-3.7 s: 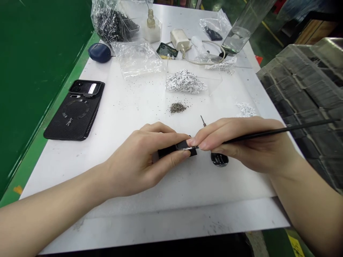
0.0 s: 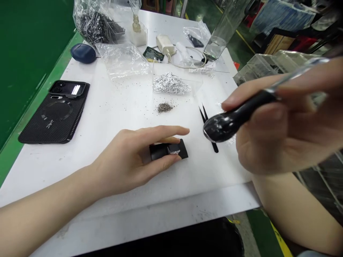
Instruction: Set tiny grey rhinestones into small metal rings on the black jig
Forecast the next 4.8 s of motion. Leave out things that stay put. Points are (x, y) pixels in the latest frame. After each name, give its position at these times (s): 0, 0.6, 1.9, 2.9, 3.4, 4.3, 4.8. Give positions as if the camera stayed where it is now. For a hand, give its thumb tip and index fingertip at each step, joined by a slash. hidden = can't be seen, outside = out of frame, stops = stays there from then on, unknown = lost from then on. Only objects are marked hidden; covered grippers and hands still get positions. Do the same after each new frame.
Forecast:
awl with black bulb handle: (247, 111) (211, 139) stops
small silver metal ring piece: hidden hidden hidden hidden hidden (185, 135) (174, 146)
left hand: (177, 158)/(188, 141) (168, 139)/(182, 139) (155, 108)/(162, 120) (171, 156)/(180, 145) (170, 156)/(182, 146) (169, 147)/(177, 119) (171, 150)/(182, 126)
right hand: (226, 102)/(211, 101) (205, 106)/(202, 117) (218, 109)/(211, 108) (192, 131)/(179, 126) (189, 131)/(178, 129) (190, 134)/(188, 132) (184, 146)/(181, 154)

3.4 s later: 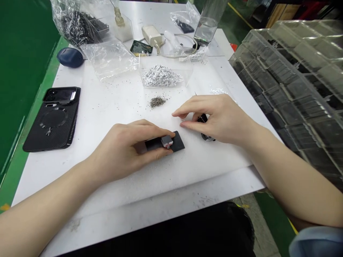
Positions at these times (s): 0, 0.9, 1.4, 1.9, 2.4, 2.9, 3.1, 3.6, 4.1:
black tweezers: (196, 99) (196, 99) (196, 99) (196, 99) (196, 99) (196, 99) (196, 99) (196, 99) (207, 116)
small silver metal ring piece: hidden (175, 127) (165, 139) hidden hidden hidden hidden (171, 148) (170, 148)
left hand: (166, 149)/(176, 138) (164, 141)/(169, 113) (165, 143)/(175, 119) (167, 142)/(172, 136) (165, 144)/(171, 143) (170, 146)/(174, 143) (170, 145)/(177, 145) (172, 151)/(181, 147) (171, 151)/(181, 144)
right hand: (183, 123)/(172, 122) (181, 125)/(176, 124) (176, 138)/(170, 146) (177, 129)/(168, 152) (175, 133)/(166, 154) (174, 134)/(162, 157) (178, 130)/(164, 147) (204, 88)/(197, 88) (207, 106)/(200, 101)

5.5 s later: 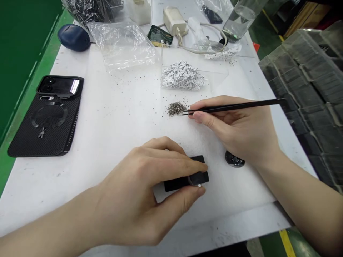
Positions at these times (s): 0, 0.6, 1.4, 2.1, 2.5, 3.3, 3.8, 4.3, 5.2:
black jig block: (186, 175) (187, 176) (182, 163) stops
small silver metal ring piece: (199, 185) (200, 184) (192, 161) stops
left hand: (200, 186)/(220, 180) (201, 185)/(211, 180) (190, 165)/(201, 163) (192, 167)/(204, 168) (193, 167)/(202, 163) (192, 167)/(202, 166) (191, 167)/(201, 167) (192, 168)/(201, 166) (193, 167)/(202, 155)
right hand: (191, 115)/(190, 110) (193, 116)/(192, 111) (220, 174)/(233, 181) (216, 174)/(226, 174) (217, 171)/(232, 169) (215, 175)/(230, 184) (215, 170)/(230, 176) (215, 165)/(222, 166) (218, 109)/(221, 111)

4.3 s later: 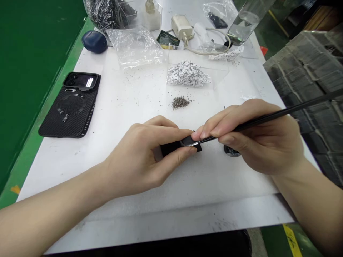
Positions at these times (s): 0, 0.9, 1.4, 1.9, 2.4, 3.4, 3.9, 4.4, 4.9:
black tweezers: (268, 117) (276, 84) (238, 96) (236, 97) (238, 97) (262, 86) (269, 123) (262, 125) (256, 125)
left hand: (191, 150)/(200, 149) (192, 149)/(201, 141) (190, 147)/(202, 142) (191, 147)/(201, 145) (191, 148)/(201, 146) (192, 147)/(203, 143) (192, 148)/(200, 145) stops
right hand: (210, 144)/(213, 137) (216, 98)/(218, 98) (199, 107)/(196, 103) (197, 107)/(193, 104) (198, 106)/(196, 103) (215, 99)/(215, 97) (213, 144)/(216, 143) (211, 149)/(214, 140) (211, 149)/(215, 138)

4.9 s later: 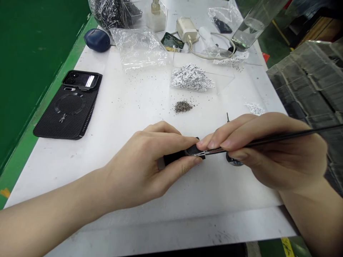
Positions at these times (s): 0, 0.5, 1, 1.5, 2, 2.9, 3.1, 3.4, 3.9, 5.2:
black tweezers: (268, 140) (266, 140) (268, 143) hidden hidden (266, 144) (267, 144) (267, 144) (267, 143) (284, 145)

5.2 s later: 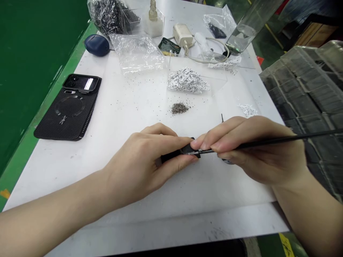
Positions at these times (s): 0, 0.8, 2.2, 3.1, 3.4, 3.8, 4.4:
black tweezers: (267, 142) (267, 140) (210, 142) stops
awl with black bulb handle: (227, 156) (227, 156) (271, 133) (224, 152) (252, 138) (231, 156) (232, 154)
black jig block: (180, 151) (180, 152) (185, 157) (184, 157) (186, 156) (192, 157) (192, 157)
left hand: (192, 157)/(199, 150) (192, 158)/(200, 150) (194, 162)/(205, 157) (191, 162)/(203, 160) (192, 163)/(205, 141) (187, 156)/(210, 171) (203, 45)/(208, 37)
right hand: (211, 159)/(215, 158) (213, 157)/(218, 158) (289, 103)/(273, 104) (218, 133)/(241, 133) (239, 115)/(250, 107) (219, 132)/(217, 133) (240, 126)/(234, 124)

